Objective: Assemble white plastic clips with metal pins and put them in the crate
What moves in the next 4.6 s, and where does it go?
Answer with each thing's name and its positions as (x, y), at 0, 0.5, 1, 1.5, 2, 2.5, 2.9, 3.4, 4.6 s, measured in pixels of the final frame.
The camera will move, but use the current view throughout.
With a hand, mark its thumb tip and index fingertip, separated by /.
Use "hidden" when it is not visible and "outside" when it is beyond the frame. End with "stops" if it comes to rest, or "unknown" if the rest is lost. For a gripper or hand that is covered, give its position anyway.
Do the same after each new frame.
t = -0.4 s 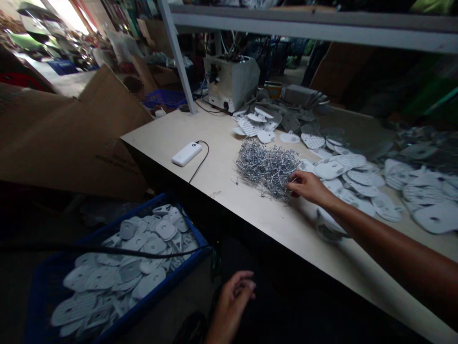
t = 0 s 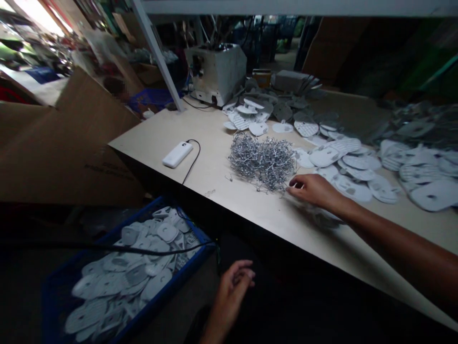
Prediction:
bent metal pin: hidden hidden hidden (297, 176) (301, 166) (300, 171) (303, 165) hidden (321, 165)
left hand: (252, 269)/(253, 264) (257, 269)/(257, 263) (252, 277)/(254, 270) (271, 276)/(273, 268) (267, 299)/(266, 288) (283, 305)/(280, 293) (301, 327)/(290, 308) (311, 341)/(293, 314) (313, 326)/(293, 299)
right hand: (288, 188)/(290, 189) (293, 189)/(297, 192) (295, 184)/(302, 188) (302, 181)/(299, 182) (304, 163)/(303, 165) (306, 166)/(309, 168) (303, 162)/(306, 165) (300, 160)/(301, 159) (324, 166)/(323, 167)

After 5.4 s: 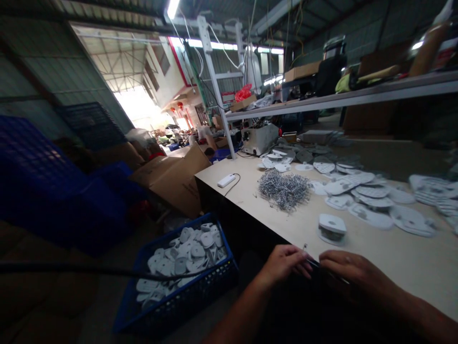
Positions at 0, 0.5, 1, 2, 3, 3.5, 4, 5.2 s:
white plastic clip: (332, 228) (332, 228) (332, 228) (332, 228) (332, 228) (332, 228) (334, 235) (339, 237)
bent metal pin: (312, 258) (323, 270) (328, 265) (332, 237) (331, 235) (331, 236) (341, 247) hidden
left hand: (309, 253)/(312, 260) (320, 270)/(319, 272) (334, 273)/(333, 279) (324, 239)/(326, 243) (323, 235)/(322, 227) (327, 237)/(325, 236) (327, 240)/(324, 221) (330, 240)/(332, 229)

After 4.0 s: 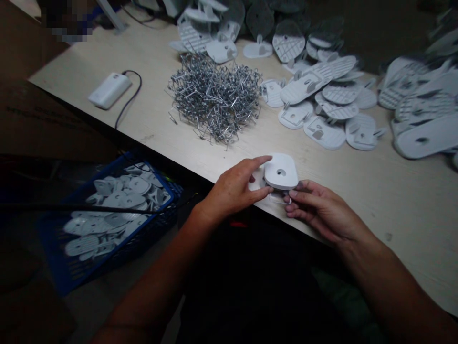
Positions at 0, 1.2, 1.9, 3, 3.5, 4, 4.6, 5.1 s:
white plastic clip: (280, 174) (284, 172) (249, 169) (79, 190) hidden hidden hidden hidden
left hand: (270, 191)/(271, 162) (273, 185)/(279, 170) (249, 186)/(244, 166) (47, 219)/(89, 184) (166, 195)/(184, 183) (193, 195)/(205, 186) (198, 188)/(203, 182) (187, 202)/(193, 197)
right hand: (288, 194)/(292, 191) (297, 179)/(295, 168) (273, 175)/(262, 165) unknown

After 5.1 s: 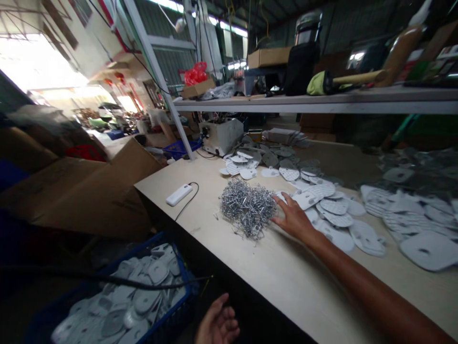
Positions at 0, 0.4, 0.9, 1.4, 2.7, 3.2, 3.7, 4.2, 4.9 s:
tangled pile of metal pins: (248, 207) (231, 206) (232, 206) (237, 201) stops
white ribbed clip half: (428, 251) (428, 251) (428, 251) (428, 251) (422, 243) (452, 276) (426, 291) (402, 286) (451, 300)
white clip half with keyhole: (336, 236) (336, 236) (336, 236) (336, 236) (336, 236) (336, 236) (336, 236) (336, 236) (312, 254)
right hand: (273, 219)/(273, 198) (241, 215)/(250, 199) (248, 212)/(256, 203) (281, 219)/(285, 204) (402, 239)/(435, 232) (427, 278)/(438, 251) (406, 294)/(407, 255) (382, 293)/(386, 253) outside/(407, 262)

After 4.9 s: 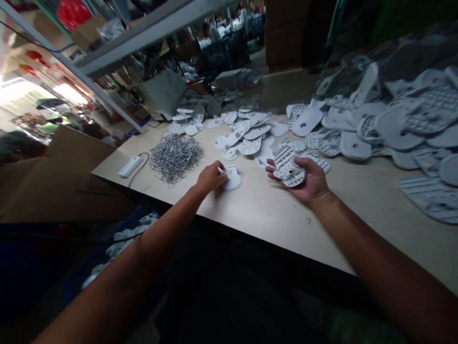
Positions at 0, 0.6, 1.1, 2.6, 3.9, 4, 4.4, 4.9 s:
white ribbed clip half: (288, 167) (269, 176) (258, 187) (201, 182) (158, 203) (157, 204) (155, 206) (151, 205)
white clip half with keyhole: (231, 178) (224, 182) (194, 194) (170, 224) (164, 214) (163, 215) (163, 212) (156, 210)
left hand: (225, 176)/(225, 170) (218, 177)/(215, 177) (191, 194)/(192, 192) (159, 209)/(187, 196) (154, 205)/(169, 195) (154, 205)/(169, 195) (149, 201)/(169, 191) (145, 200)/(162, 189)
right hand: (294, 160)/(280, 155) (261, 190)/(263, 160) (262, 199)/(257, 167) (214, 186)/(209, 171) (166, 217)/(180, 191) (166, 217)/(179, 192) (168, 226)/(175, 190) (166, 227)/(170, 188)

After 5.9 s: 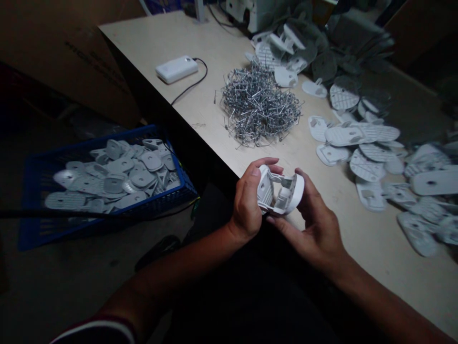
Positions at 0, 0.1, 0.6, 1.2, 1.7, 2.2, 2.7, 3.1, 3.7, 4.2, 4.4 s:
white ribbed clip half: (292, 193) (290, 189) (284, 163) (279, 171) (278, 168) (280, 158) (290, 166) (296, 170) stops
white clip half with keyhole: (266, 189) (264, 185) (266, 163) (265, 167) (263, 166) (272, 169) (281, 180) (288, 185) stops
bent metal pin: hidden hidden hidden hidden hidden hidden hidden hidden (296, 93) (316, 96) (304, 121)
left hand: (255, 167)/(276, 161) (254, 164)/(275, 158) (259, 141)/(271, 138) (264, 161)/(272, 147) (264, 161)/(269, 147) (272, 162)/(269, 145) (283, 173)/(281, 149) (276, 204)/(271, 173) (246, 240)/(242, 219) (240, 231)/(236, 216) (239, 227)/(236, 214)
right hand: (272, 219)/(299, 170) (270, 214)/(296, 166) (268, 185)/(284, 143) (275, 180)/(282, 149) (275, 179)/(281, 150) (291, 164)/(292, 154) (305, 164)/(300, 156) (296, 107)/(299, 108) (290, 97)/(294, 102) (318, 89)/(315, 98) (306, 119)/(306, 125)

